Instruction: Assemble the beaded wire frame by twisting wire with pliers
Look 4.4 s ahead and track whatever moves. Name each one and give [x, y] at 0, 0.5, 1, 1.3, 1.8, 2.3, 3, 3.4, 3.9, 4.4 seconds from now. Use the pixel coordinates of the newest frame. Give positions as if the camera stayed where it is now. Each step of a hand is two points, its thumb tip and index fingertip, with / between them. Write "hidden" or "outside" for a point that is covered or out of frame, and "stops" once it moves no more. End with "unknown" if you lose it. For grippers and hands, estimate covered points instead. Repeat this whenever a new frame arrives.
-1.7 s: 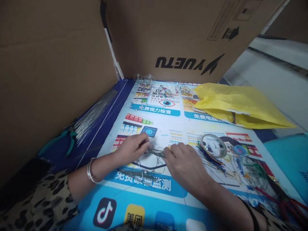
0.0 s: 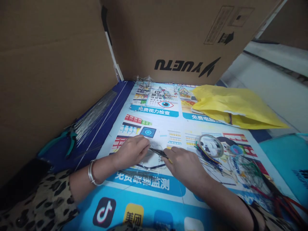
right hand: [165, 158]/[167, 157] [165, 158]/[167, 157] [167, 154]/[167, 150] [166, 154]/[166, 150] [166, 154]/[166, 152] [165, 154]/[167, 152] [163, 155]/[165, 154] [164, 155]/[166, 154] [167, 158]/[169, 157] [168, 157]/[169, 156]

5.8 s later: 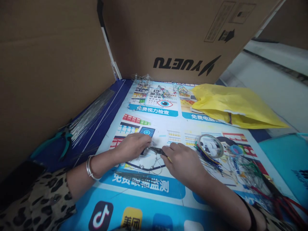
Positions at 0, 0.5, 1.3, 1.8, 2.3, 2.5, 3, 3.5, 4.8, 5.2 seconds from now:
left hand: [148, 143]/[148, 145] [148, 142]/[146, 143] [147, 142]/[147, 145] [147, 143]/[146, 147] [142, 146]/[145, 149] [142, 146]/[145, 151] [142, 148]/[143, 153] [141, 154]/[142, 155] [142, 157]/[141, 158] [143, 157]/[142, 158]

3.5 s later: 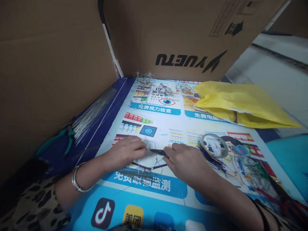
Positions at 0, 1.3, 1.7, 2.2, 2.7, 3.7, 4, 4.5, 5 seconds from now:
yellow-handled needle-nose pliers: [162, 152] [162, 149] [161, 149] [162, 148] [161, 150] [161, 150] [167, 148] [174, 153] [170, 151]
left hand: [143, 152]/[144, 154] [144, 155]/[143, 156] [144, 156]/[143, 157] [143, 152]/[145, 153] [146, 148]/[147, 151] [149, 145]/[150, 142] [147, 143]/[150, 142] [149, 145]/[153, 141] [152, 145]/[154, 144]
right hand: [166, 157]/[169, 156] [165, 152]/[168, 151] [165, 152]/[168, 151] [166, 152]/[167, 149] [167, 153]/[168, 152] [170, 151]/[169, 152] [170, 151]/[170, 147] [177, 157]/[177, 152] [174, 153]/[173, 150]

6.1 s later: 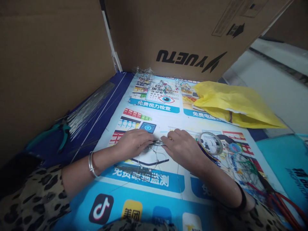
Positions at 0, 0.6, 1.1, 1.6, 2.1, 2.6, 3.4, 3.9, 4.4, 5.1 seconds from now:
yellow-handled needle-nose pliers: [162, 143] [170, 149] [167, 147] [168, 147] [165, 148] [164, 147] [161, 147] stops
left hand: [152, 142]/[154, 140] [147, 139]/[149, 141] [148, 140]/[150, 140] [146, 140]/[150, 141] [147, 140]/[149, 141] [144, 141]/[146, 142] [145, 142]/[146, 144] [140, 140]/[143, 141] stops
right hand: [165, 144]/[165, 142] [173, 151]/[172, 148] [170, 150]/[169, 147] [171, 149]/[170, 147] [168, 150]/[168, 148] [167, 150]/[168, 148] [163, 150]/[165, 148] [163, 150]/[165, 149] [167, 150]/[169, 151] [164, 150]/[165, 148]

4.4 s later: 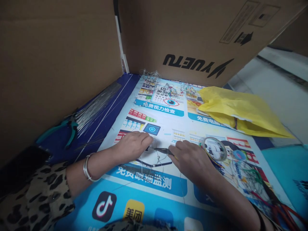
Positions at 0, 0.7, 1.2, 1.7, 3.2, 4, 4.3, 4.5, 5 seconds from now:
right hand: [171, 153]/[173, 154] [168, 152]/[169, 151] [166, 151]/[168, 151] [166, 152]/[169, 151] [165, 150]/[167, 150] [168, 151]/[169, 151] [171, 153]/[171, 154] [170, 153]/[171, 154] [169, 152]/[169, 151]

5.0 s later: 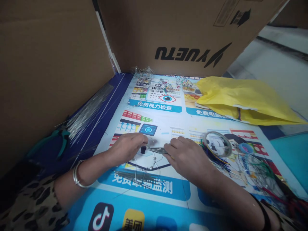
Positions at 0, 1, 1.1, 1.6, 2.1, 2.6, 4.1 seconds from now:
yellow-handled needle-nose pliers: [162, 151] [163, 149] [165, 147] [169, 148] [170, 151] [175, 154] [178, 156]
left hand: [144, 143]/[145, 145] [144, 141]/[145, 143] [144, 140]/[144, 143] [144, 140]/[144, 142] [144, 140]/[145, 141] [146, 140]/[147, 140] [146, 137]/[146, 139]
right hand: [167, 153]/[168, 152] [166, 152]/[167, 149] [167, 151]/[168, 147] [172, 151]/[172, 148] [176, 153]/[174, 152] [179, 156]/[181, 155] [181, 160]/[182, 159]

